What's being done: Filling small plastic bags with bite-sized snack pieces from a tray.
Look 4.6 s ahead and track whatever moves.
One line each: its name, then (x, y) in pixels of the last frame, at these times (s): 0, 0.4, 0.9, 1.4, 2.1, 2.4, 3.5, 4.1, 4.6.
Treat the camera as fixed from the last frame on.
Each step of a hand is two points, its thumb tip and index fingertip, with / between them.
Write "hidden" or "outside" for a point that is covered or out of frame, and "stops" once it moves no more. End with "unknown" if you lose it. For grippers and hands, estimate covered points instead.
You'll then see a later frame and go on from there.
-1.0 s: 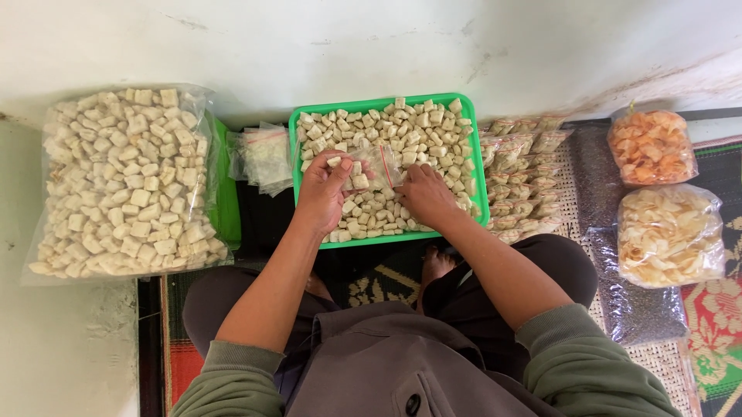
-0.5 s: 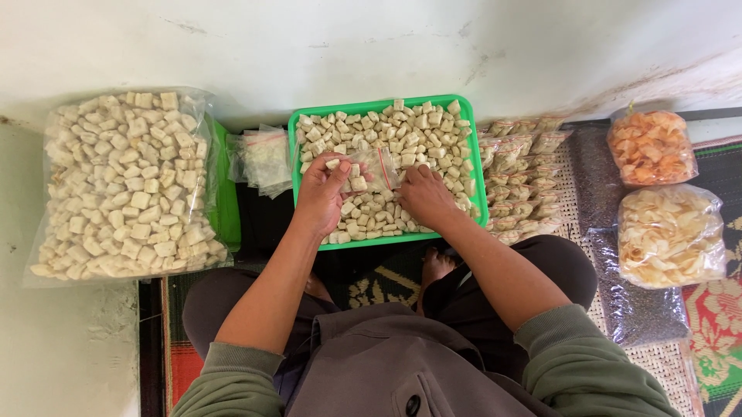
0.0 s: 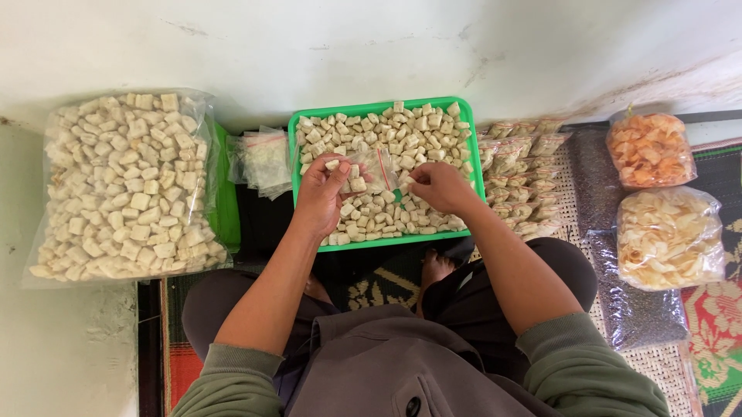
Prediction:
small clear zip bag with red seal: (370, 171) (369, 169) (370, 170) (369, 171) (368, 171) (369, 175) (368, 189) stops
left hand: (346, 164)/(345, 160) (345, 162)/(344, 159) (344, 163)/(345, 160) (344, 163)/(344, 159) (342, 162)/(341, 159) (345, 164)/(345, 162) (360, 175)/(361, 176) stops
right hand: (412, 190)/(414, 181) (428, 176)/(424, 162) (412, 201)/(413, 202) (405, 202)/(409, 192) (403, 196)/(407, 184) (406, 182)/(407, 165) (388, 188)/(389, 186) (386, 192)/(384, 184) (396, 193)/(395, 181)

